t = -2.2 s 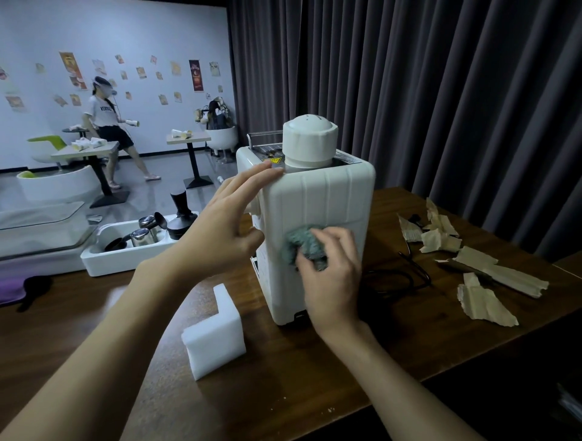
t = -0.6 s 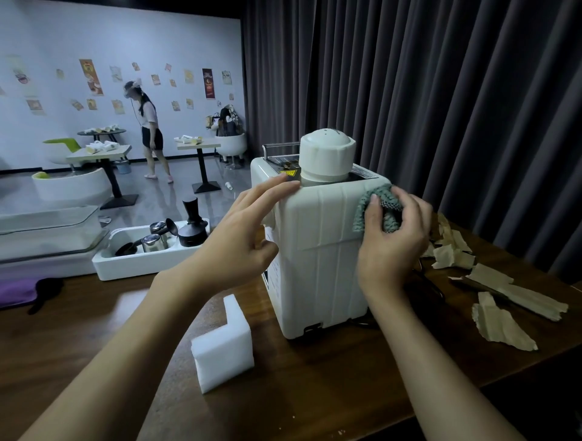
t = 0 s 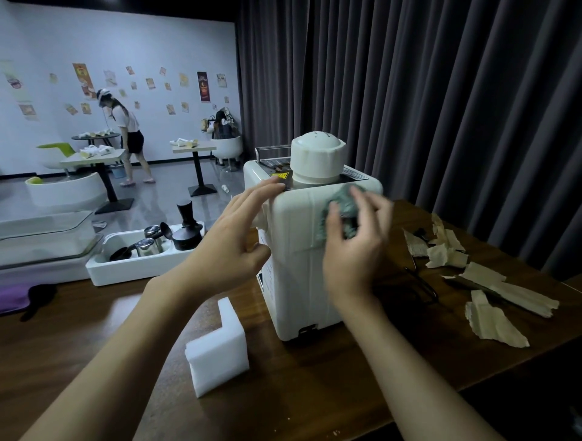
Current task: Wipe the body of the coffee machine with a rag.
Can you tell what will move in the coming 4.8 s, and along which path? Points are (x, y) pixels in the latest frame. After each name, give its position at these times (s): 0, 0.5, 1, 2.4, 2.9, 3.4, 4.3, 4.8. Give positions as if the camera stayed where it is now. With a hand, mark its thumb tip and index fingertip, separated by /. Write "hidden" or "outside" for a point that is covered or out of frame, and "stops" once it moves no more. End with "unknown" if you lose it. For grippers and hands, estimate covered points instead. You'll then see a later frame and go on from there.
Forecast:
green knitted rag: (340, 211) (304, 216) (388, 205) (362, 204) (353, 187) (368, 201) (345, 199) (323, 217)
left hand: (261, 245)/(285, 187) (290, 243)/(286, 188) (310, 222)/(268, 179) (332, 159)/(259, 159) (342, 194)/(262, 158) (308, 203)/(258, 154) (289, 208)/(266, 189) (289, 207)/(264, 188)
right hand: (337, 205)/(351, 190) (294, 214)/(304, 188) (386, 193)/(387, 182) (349, 198)/(366, 175) (344, 183)/(343, 165) (356, 197)/(369, 169) (329, 197)/(348, 185) (320, 220)/(334, 195)

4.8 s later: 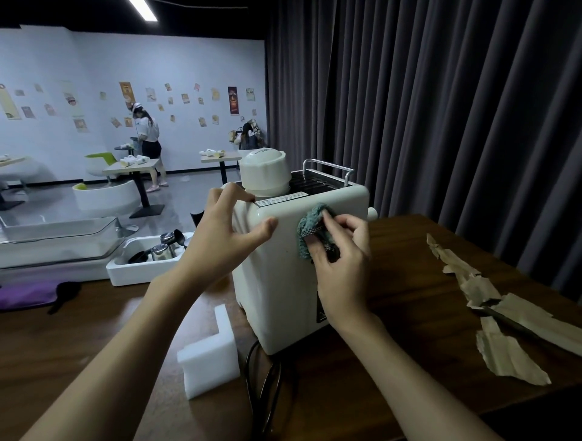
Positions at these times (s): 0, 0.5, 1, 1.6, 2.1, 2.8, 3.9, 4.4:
green knitted rag: (314, 231) (309, 230) (353, 215) (291, 227) (343, 215) (357, 216) (279, 271) (292, 273)
left hand: (275, 221)/(257, 202) (275, 221)/(257, 202) (275, 222)/(257, 202) (259, 214)/(260, 203) stops
right hand: (311, 234)/(326, 210) (313, 227)/(323, 209) (355, 208)/(366, 198) (290, 227)/(298, 207) (344, 206)/(352, 198) (360, 209)/(368, 203) (272, 269)/(283, 263) (288, 265)/(300, 261)

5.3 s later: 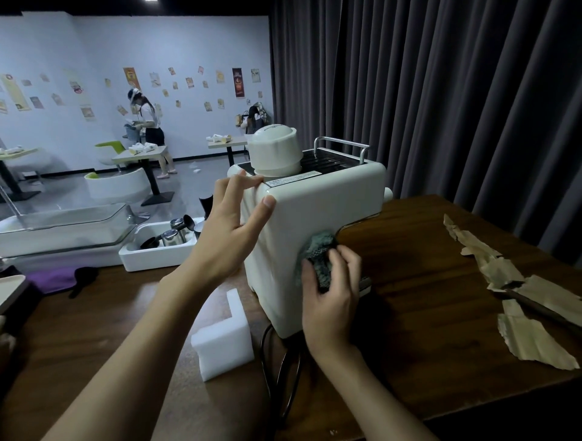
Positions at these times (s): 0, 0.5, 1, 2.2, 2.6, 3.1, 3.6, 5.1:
green knitted rag: (317, 256) (314, 266) (314, 279) (303, 320) (365, 287) (340, 304) (309, 319) (328, 223)
right hand: (307, 261)/(324, 250) (308, 266)/(321, 247) (306, 278)/(318, 263) (298, 322)/(307, 312) (367, 283)/(372, 274) (337, 302)/(347, 291) (298, 320)/(311, 306) (322, 224)/(339, 202)

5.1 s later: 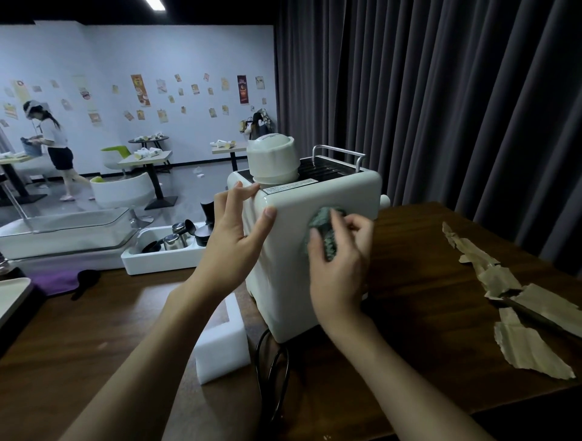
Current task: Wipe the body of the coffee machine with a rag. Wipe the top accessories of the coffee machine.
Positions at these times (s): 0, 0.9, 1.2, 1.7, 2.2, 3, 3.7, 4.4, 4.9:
green knitted rag: (324, 229) (369, 185) (357, 173) (355, 166) (355, 167) (354, 167) (455, 180) (554, 282) (539, 292)
round white cap: (273, 158) (273, 158) (273, 158) (296, 160) (299, 158) (301, 160) (388, 163) (489, 277) (474, 284)
left hand: (273, 210)/(263, 187) (280, 230)/(272, 188) (300, 238)/(284, 191) (310, 167)/(299, 127) (334, 158)/(306, 128) (309, 180)/(295, 126) (412, 193)/(374, 133) (529, 320)/(481, 248) (519, 325)/(456, 245)
right hand: (318, 231)/(335, 209) (363, 185)/(379, 161) (347, 171)/(352, 154) (345, 164)/(347, 151) (344, 167)/(345, 153) (343, 168)/(347, 153) (440, 171)/(450, 153) (537, 281)/(548, 254) (517, 299)/(515, 265)

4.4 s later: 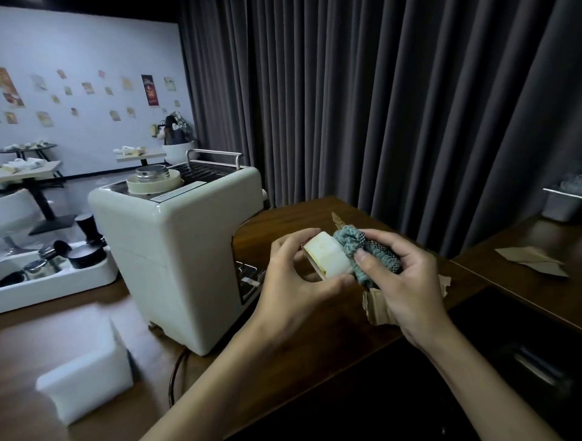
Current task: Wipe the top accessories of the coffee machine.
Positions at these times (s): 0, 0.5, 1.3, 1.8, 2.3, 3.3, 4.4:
green knitted rag: (364, 252) (351, 261) (332, 256) (333, 254) (328, 255) (335, 256) (321, 256)
round white cap: (327, 256) (316, 264) (306, 277) (300, 273) (291, 266) (299, 263) (285, 263)
left hand: (352, 285)/(323, 232) (340, 291)/(307, 232) (322, 294)/(296, 233) (314, 289)/(288, 251) (305, 268)/(277, 240) (299, 259)/(290, 254) (295, 252)/(295, 254)
right hand: (355, 253)/(357, 231) (339, 270)/(334, 242) (319, 261)/(312, 236) (325, 252)/(317, 229) (317, 253)/(318, 229) (327, 248)/(333, 225) (316, 250)/(317, 227)

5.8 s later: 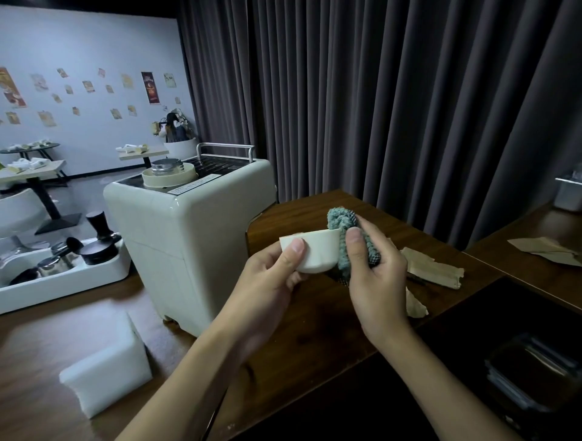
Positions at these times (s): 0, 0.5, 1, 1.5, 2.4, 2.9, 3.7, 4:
green knitted rag: (350, 238) (352, 240) (345, 238) (345, 231) (332, 225) (319, 218) (229, 151) (226, 159)
round white cap: (311, 251) (312, 257) (309, 261) (324, 282) (314, 251) (289, 229) (113, 132) (138, 141)
left hand: (304, 247)/(321, 249) (322, 263)/(314, 240) (320, 261)/(312, 248) (314, 283)/(331, 250) (321, 277)/(304, 228) (298, 253)/(277, 209) (157, 150)/(77, 116) (169, 152)/(132, 133)
right hand: (351, 229)/(346, 209) (352, 230)/(347, 213) (343, 231)/(342, 212) (340, 227)/(344, 217) (334, 226)/(324, 208) (317, 217)/(313, 195) (222, 151)/(219, 139) (225, 164)/(212, 145)

